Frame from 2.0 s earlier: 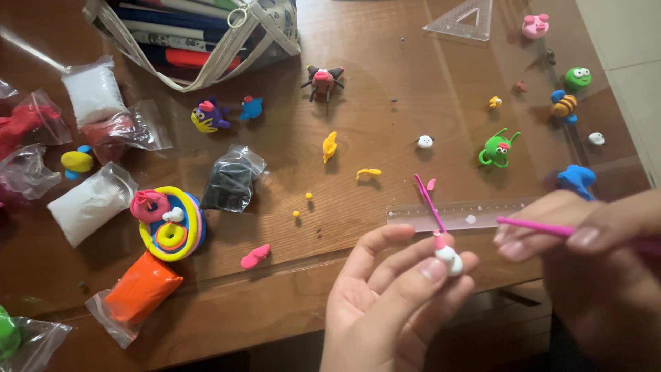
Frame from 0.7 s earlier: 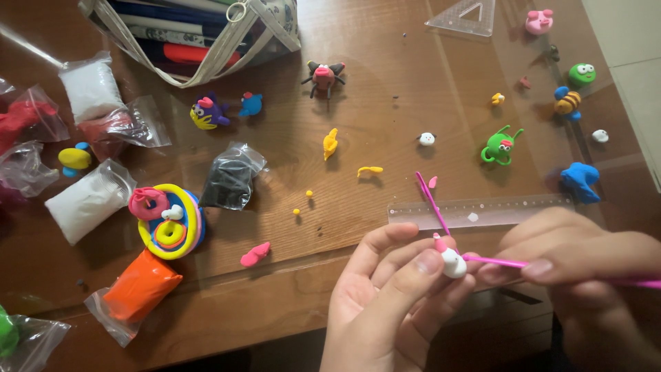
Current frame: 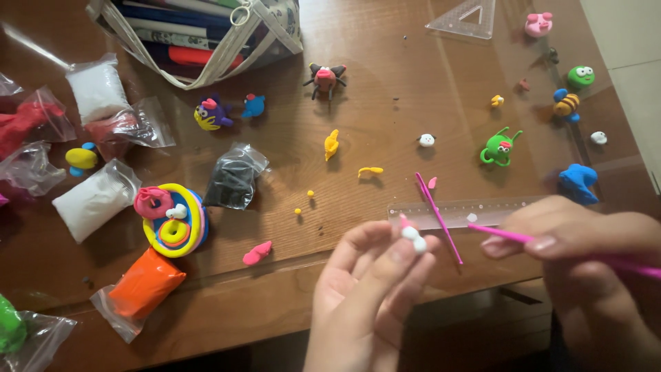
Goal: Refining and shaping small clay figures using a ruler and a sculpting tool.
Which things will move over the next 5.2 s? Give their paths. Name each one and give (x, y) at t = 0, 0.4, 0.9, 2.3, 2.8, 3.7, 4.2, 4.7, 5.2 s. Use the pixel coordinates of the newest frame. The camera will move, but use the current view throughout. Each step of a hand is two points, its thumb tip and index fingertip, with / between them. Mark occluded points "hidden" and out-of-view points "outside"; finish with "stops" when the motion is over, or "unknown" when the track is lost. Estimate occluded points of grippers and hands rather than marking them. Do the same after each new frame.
pink sculpting tool with flat blade: (573, 251) (578, 245) (560, 237) (515, 166) (537, 279) (532, 268) (535, 263) (530, 272) (529, 268)
white clay snowman with pink hat: (412, 236) (378, 239) (372, 240) (358, 235) stops
tiny lump of black clay: (320, 229) (320, 229) (320, 229) hidden (425, 272) (435, 279) (433, 279) (435, 285) hidden
left hand: (409, 248)/(390, 234) (388, 251)/(365, 238) (366, 248)/(363, 228) (311, 224)/(308, 243) (415, 275)/(416, 274) (422, 283)/(422, 283) (421, 282)/(425, 285) (420, 283)/(421, 287) (412, 282)/(412, 287)
right hand: (588, 270)/(539, 247) (551, 254)/(515, 233) (531, 241)/(492, 223) (484, 160)/(461, 162) (441, 281)/(471, 262) (444, 283)/(518, 283) (447, 281)/(504, 275) stops

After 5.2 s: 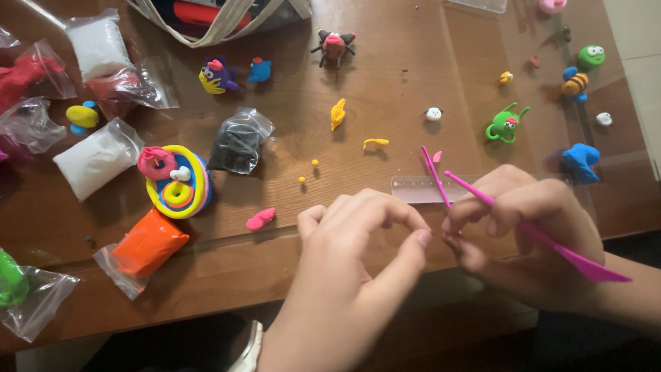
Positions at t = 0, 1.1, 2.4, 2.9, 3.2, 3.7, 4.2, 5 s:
pink sculpting tool with flat blade: (535, 230) (530, 225) (558, 273) (588, 209) (567, 189) (565, 190) (523, 183) (585, 182)
white clay snowman with pink hat: (368, 197) (368, 197) (368, 197) (368, 197) (368, 197) (371, 195) (441, 218) (496, 222)
left hand: (422, 239)/(420, 245) (328, 203)/(318, 203) (444, 250)/(463, 201) (445, 245)/(463, 222) (414, 221)/(414, 221) (366, 206)/(359, 146) (428, 228)/(402, 174) (480, 262)/(467, 202)
right hand: (449, 244)/(507, 237) (440, 235)/(502, 238) (472, 255)/(516, 255) (510, 235)/(555, 213) (494, 205)/(525, 188) (489, 205)/(522, 182) (452, 243)/(485, 195) (506, 245)/(564, 201)

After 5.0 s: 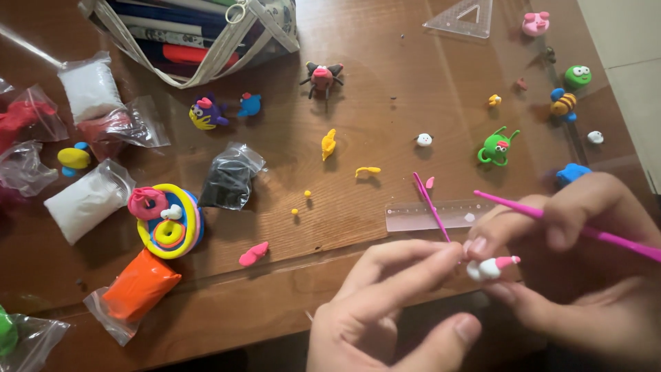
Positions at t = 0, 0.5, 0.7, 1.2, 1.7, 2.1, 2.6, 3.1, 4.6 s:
pink sculpting tool with flat blade: (578, 226) (568, 210) (565, 210) (566, 208) (556, 199) (553, 200) (447, 243) (445, 243) (465, 245)
white clay snowman with pink hat: (490, 268) (481, 239) (477, 237) (478, 235) (466, 226) (465, 227) (396, 240) (382, 253) (382, 253)
left hand: (475, 315)/(458, 249) (585, 252)/(553, 153) (562, 249)/(540, 165) (532, 237)/(515, 168) (429, 282)/(430, 268) (439, 297)/(437, 295) (462, 310)/(446, 291) (436, 308)/(435, 312) outside/(458, 327)
right hand: (502, 291)/(559, 247) (498, 272)/(543, 246) (503, 266)/(544, 240) (496, 254)/(534, 231) (484, 236)/(523, 215) (480, 242)/(518, 216) (405, 259)/(417, 250) (402, 263)/(391, 221) (416, 262)/(426, 245)

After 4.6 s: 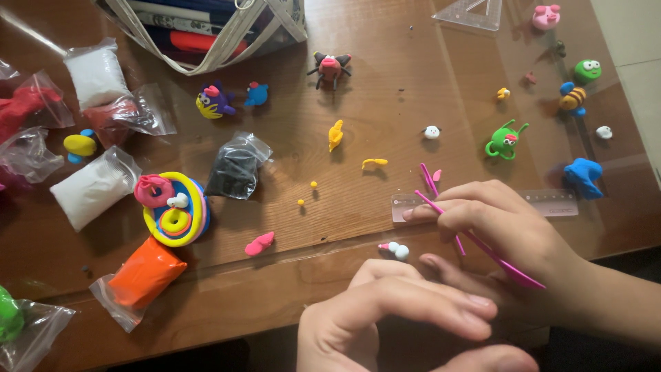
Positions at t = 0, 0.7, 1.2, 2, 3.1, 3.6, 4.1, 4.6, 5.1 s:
pink sculpting tool with flat blade: (478, 242) (486, 242) (585, 227) (576, 248) (572, 248) (573, 229) (576, 223) stops
left hand: (534, 371)/(480, 323) (530, 363)/(443, 358) (452, 303)/(436, 238) (458, 273)/(453, 242) (458, 278)/(460, 274) (451, 287)/(459, 290) (467, 289)/(454, 295) (314, 270)/(307, 255) (304, 250)/(308, 265)
right hand: (427, 258)/(437, 241) (432, 255)/(446, 233) (477, 239)/(482, 230) (493, 252)/(528, 263) (475, 275)/(471, 270) (492, 276)/(539, 252) (495, 276)/(567, 242) (486, 270)/(552, 234) (487, 265)/(552, 235)

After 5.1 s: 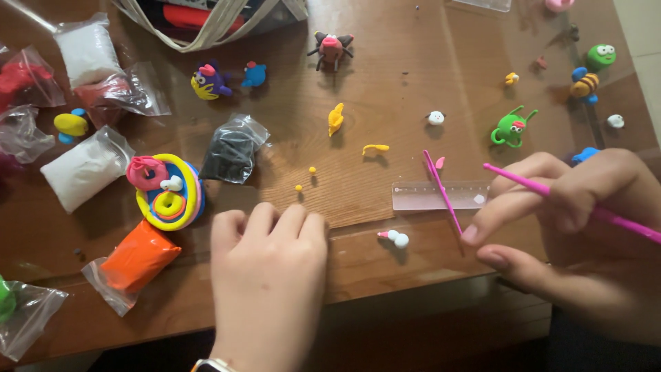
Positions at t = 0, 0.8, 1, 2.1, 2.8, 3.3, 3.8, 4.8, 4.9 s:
pink sculpting tool with flat blade: (584, 207) (635, 232) (628, 244) (638, 251) (646, 245) (647, 250) (652, 227) (605, 225) (600, 225)
tiny lump of black clay: hidden hidden hidden (500, 283) (511, 282) (516, 287) (517, 281) hidden hidden
left hand: (303, 236)/(307, 251) (466, 278)/(477, 261) (487, 286)/(486, 270) (508, 294)/(494, 279) (515, 293)/(500, 285) (520, 297)/(503, 288) (504, 292)/(491, 280) (320, 229)/(339, 209) (335, 222)/(347, 213)
right hand: (492, 253)/(562, 222) (507, 273)/(513, 253) (495, 284)/(508, 263) (503, 290)/(510, 268) (513, 288)/(520, 269) (513, 297)/(518, 275) (531, 289)/(538, 274) (467, 244)/(487, 221) (470, 250)/(503, 218)

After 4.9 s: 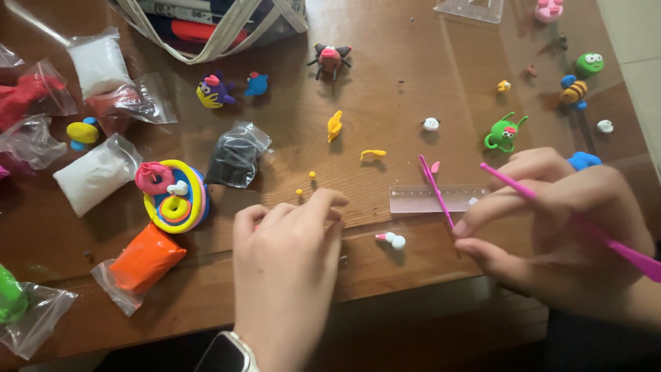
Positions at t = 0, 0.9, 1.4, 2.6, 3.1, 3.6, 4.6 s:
pink sculpting tool with flat blade: (578, 222) (579, 219) (598, 213) (585, 252) (583, 249) (560, 183) (516, 249)
white clay snowman with pink hat: (393, 240) (393, 240) hidden hidden hidden hidden (411, 248)
left hand: (332, 223)/(344, 214) (377, 203)/(379, 183) (414, 222)/(471, 246) (359, 203)/(459, 223) (357, 204)/(457, 220) (369, 212)/(454, 224) (368, 230)/(403, 220)
right hand: (460, 249)/(489, 217) (458, 252)/(479, 258) (481, 282)/(560, 212) (456, 290)/(473, 226) (448, 287)/(468, 221) (495, 242)/(526, 204) (424, 268)/(483, 255)

